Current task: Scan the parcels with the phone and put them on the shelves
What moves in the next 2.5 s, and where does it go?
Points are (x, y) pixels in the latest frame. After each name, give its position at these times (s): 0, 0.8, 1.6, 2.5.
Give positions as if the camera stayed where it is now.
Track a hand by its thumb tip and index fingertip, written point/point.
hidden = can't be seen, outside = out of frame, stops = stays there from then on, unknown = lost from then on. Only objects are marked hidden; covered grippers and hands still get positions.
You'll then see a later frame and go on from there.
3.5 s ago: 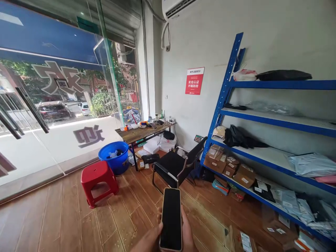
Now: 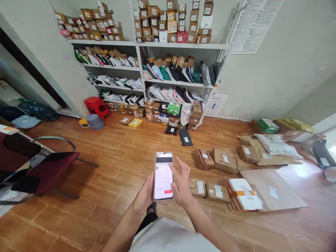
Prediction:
smartphone: (163, 177) (143, 139) (145, 134) (158, 119)
left hand: (152, 174)/(162, 167) (136, 135)/(144, 134) (138, 135)/(145, 132) (154, 116)/(156, 116)
right hand: (172, 185)/(168, 166) (147, 141)/(144, 139) (144, 138)/(146, 134) (163, 113)/(159, 117)

